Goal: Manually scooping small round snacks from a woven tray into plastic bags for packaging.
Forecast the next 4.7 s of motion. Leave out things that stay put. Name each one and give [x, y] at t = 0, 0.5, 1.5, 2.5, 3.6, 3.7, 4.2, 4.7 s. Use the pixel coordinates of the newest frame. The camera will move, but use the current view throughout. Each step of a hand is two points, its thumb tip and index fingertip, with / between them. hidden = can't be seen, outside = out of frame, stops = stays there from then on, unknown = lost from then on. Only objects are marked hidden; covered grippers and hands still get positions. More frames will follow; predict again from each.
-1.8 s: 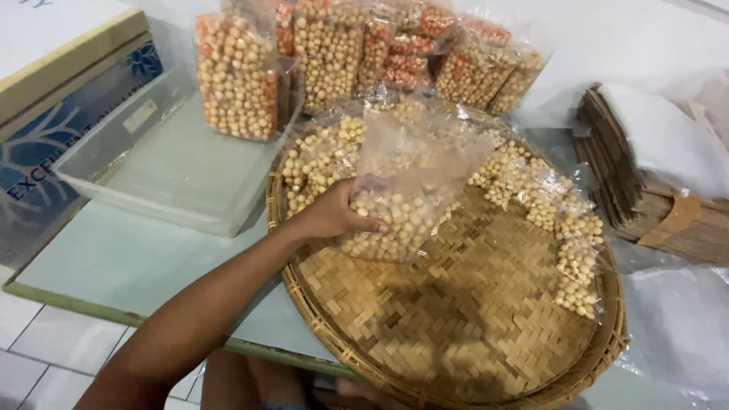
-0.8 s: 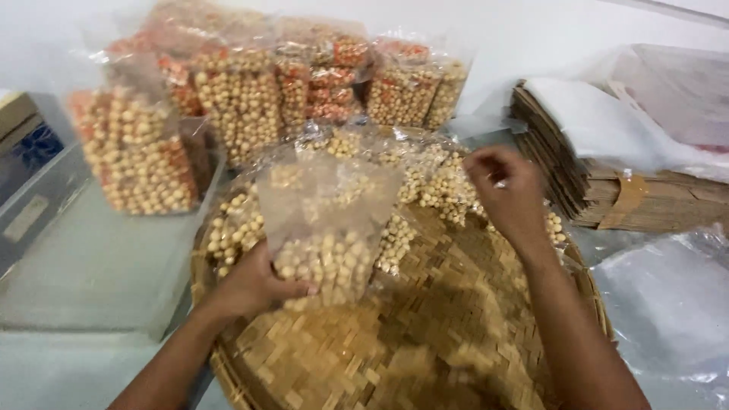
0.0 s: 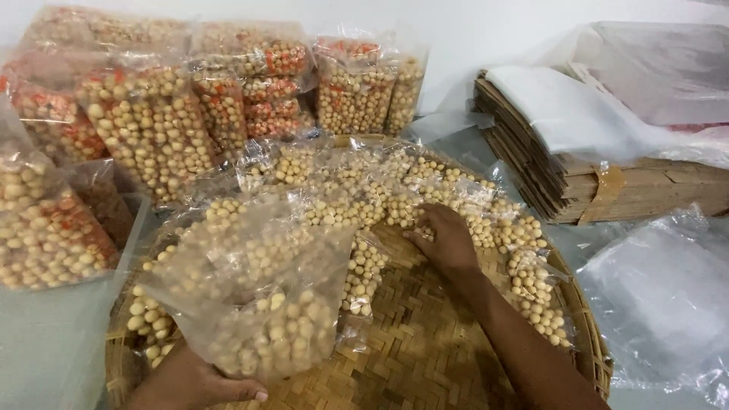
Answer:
large clear plastic bag of snack packets: [260, 290] [237, 270] [281, 291] [303, 300] [191, 208] [203, 209] [196, 219] [212, 223]
small packet of round snacks: [433, 205] [446, 192] [441, 201] [347, 343] [394, 247] [376, 252] [403, 228] [410, 227]
left hand: [271, 377]/[258, 303] [260, 358]/[234, 306] [265, 379]/[245, 326] [266, 395]/[262, 309] [122, 328]/[165, 263] [115, 304]/[173, 259] [91, 333]/[161, 265] [111, 327]/[164, 263]
right hand: [406, 236]/[419, 228] [455, 198]/[447, 196] [451, 214]/[454, 184] [347, 370]/[340, 330] [380, 268]/[384, 227] [390, 249]/[384, 217] [414, 238]/[412, 210] [428, 229]/[425, 202]

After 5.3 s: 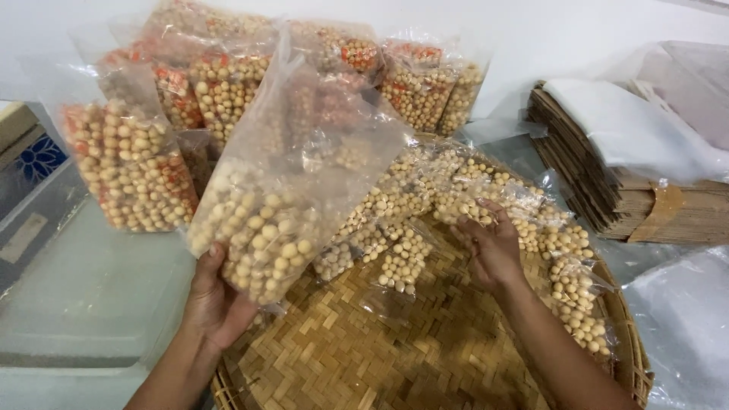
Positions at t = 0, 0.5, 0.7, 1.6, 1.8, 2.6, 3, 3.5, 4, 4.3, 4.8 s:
large clear plastic bag of snack packets: [290, 182] [307, 188] [317, 188] [324, 245] [329, 257] [301, 224] [268, 204] [259, 201] [252, 193] [245, 193] [253, 200]
small packet of round snacks: [461, 207] [476, 191] [521, 145] [302, 332] [292, 352] hidden hidden hidden hidden hidden hidden
small packet of round snacks: [473, 229] [473, 229] [473, 229] [473, 229] [473, 229] [473, 229] [473, 229] [476, 235] [476, 240] [482, 249] [484, 231]
left hand: [216, 248]/[249, 213] [224, 233]/[261, 221] [227, 240]/[262, 222] [224, 256]/[267, 230] [225, 261]/[270, 236] [176, 244]/[233, 212] [158, 231]/[216, 205] [160, 238]/[201, 199] stops
right hand: [464, 221]/[478, 201] [481, 197]/[481, 176] [520, 161]/[521, 132] [344, 336]/[277, 321] [350, 374]/[282, 334] [497, 223]/[462, 196] [470, 248]/[462, 225] [472, 243]/[469, 217] [471, 257]/[470, 212] [477, 265]/[478, 239] [492, 237]/[494, 217]

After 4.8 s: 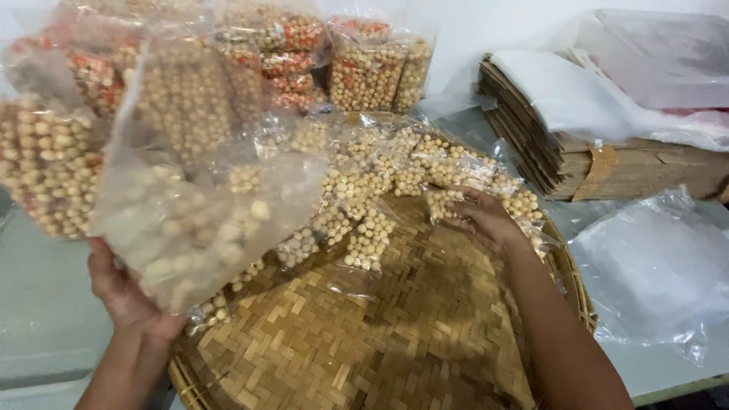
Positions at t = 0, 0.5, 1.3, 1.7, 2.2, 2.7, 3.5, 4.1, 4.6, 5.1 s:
large clear plastic bag of snack packets: [199, 194] [264, 219] [286, 258] [281, 255] [254, 223] [223, 206] [208, 200] [221, 198] [229, 195] [232, 195]
small packet of round snacks: [442, 205] [403, 167] outside outside hidden hidden hidden hidden hidden hidden
small packet of round snacks: hidden hidden hidden hidden [470, 204] [470, 204] [468, 201] [337, 333] [305, 322] [301, 317]
left hand: [99, 242]/[144, 196] [127, 248]/[179, 211] [160, 254]/[214, 220] [150, 254]/[204, 217] [107, 249]/[173, 206] [96, 243]/[142, 204] [93, 239]/[128, 195] [79, 222]/[159, 194] [79, 229]/[146, 195] [79, 230]/[147, 194]
right hand: [450, 210]/[451, 191] [478, 180]/[484, 111] [302, 320]/[280, 308] [301, 339]/[239, 304] [448, 168]/[440, 159] [480, 212]/[478, 184] [462, 219]/[472, 194] [348, 333]/[333, 297] [318, 351]/[287, 311] [326, 353]/[313, 329]

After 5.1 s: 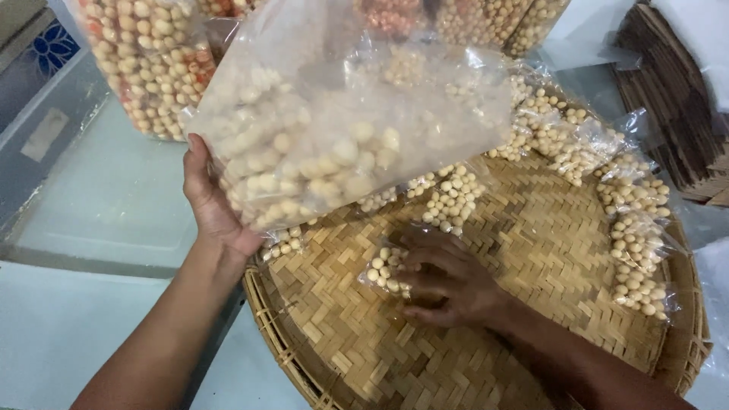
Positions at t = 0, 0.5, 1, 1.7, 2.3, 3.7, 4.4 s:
small packet of round snacks: [387, 270] [391, 272] [388, 272] [389, 274] [392, 279] [394, 281] [425, 301]
right hand: [398, 309]/[390, 282] [401, 301]/[391, 275] [395, 310]/[374, 274] [401, 287]/[382, 236] [387, 326]/[372, 250] [399, 296]/[375, 241] [432, 338]/[410, 271]

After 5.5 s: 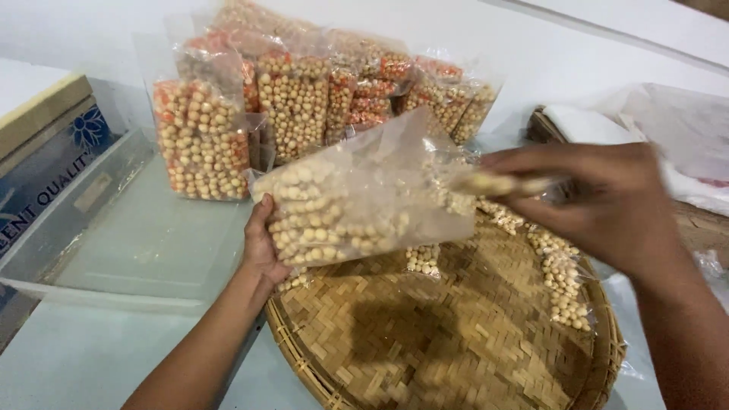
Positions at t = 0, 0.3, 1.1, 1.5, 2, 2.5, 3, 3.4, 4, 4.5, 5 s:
large clear plastic bag of snack packets: [362, 199] [365, 222] [365, 223] [359, 221] [333, 184] [317, 177] [329, 173] [342, 175] stops
small packet of round snacks: [501, 183] [384, 232] [374, 243] hidden hidden hidden hidden hidden hidden hidden hidden
small packet of round snacks: hidden hidden hidden hidden [512, 210] [513, 210] [402, 277] [363, 309] stops
left hand: [272, 199]/[311, 189] [286, 209]/[315, 196] [284, 209]/[315, 192] [278, 206]/[309, 190] [252, 183]/[283, 176] [262, 183]/[273, 169] [260, 189]/[281, 168] stops
right hand: [501, 198]/[498, 166] [378, 221]/[385, 213] [394, 265]/[364, 231] [409, 245]/[371, 203] [514, 193]/[511, 178] [500, 221]/[534, 198] [416, 280]/[405, 247] [381, 331]/[373, 303] [386, 328]/[383, 298] [384, 320]/[382, 296] [384, 318]/[379, 298]

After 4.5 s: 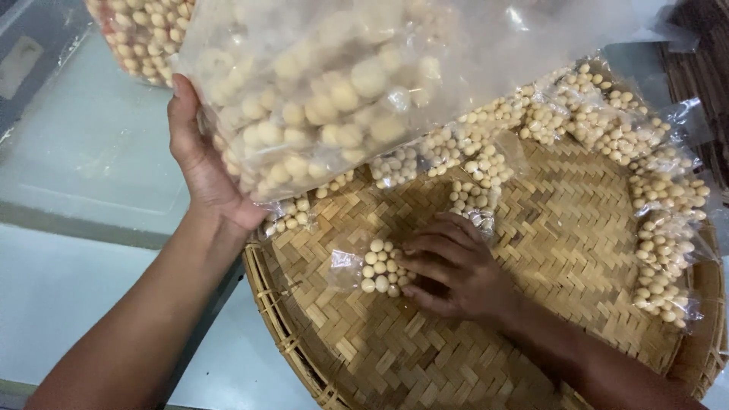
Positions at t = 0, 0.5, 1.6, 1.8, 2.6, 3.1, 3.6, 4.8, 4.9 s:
large clear plastic bag of snack packets: [353, 74] [355, 73] [352, 72] [354, 69] [357, 69] [351, 74] [353, 64] [379, 80] [382, 95]
small packet of round snacks: [377, 268] [375, 267] [370, 266] [382, 272] [444, 333] [413, 308] [407, 307] [602, 237] [687, 221]
left hand: [178, 88]/[238, 42] [179, 88]/[240, 41] [176, 87]/[247, 41] [176, 87]/[244, 40] [177, 87]/[244, 38] [177, 90]/[239, 41] [172, 86]/[242, 41] [188, 95]/[276, 66] [194, 94]/[277, 65]
right hand: [399, 288]/[401, 260] [400, 283]/[396, 262] [394, 336]/[360, 294] [409, 285]/[375, 274] [427, 312]/[403, 274] [419, 279]/[399, 269] [426, 360]/[402, 322] [664, 258]/[649, 216] [727, 259]/outside

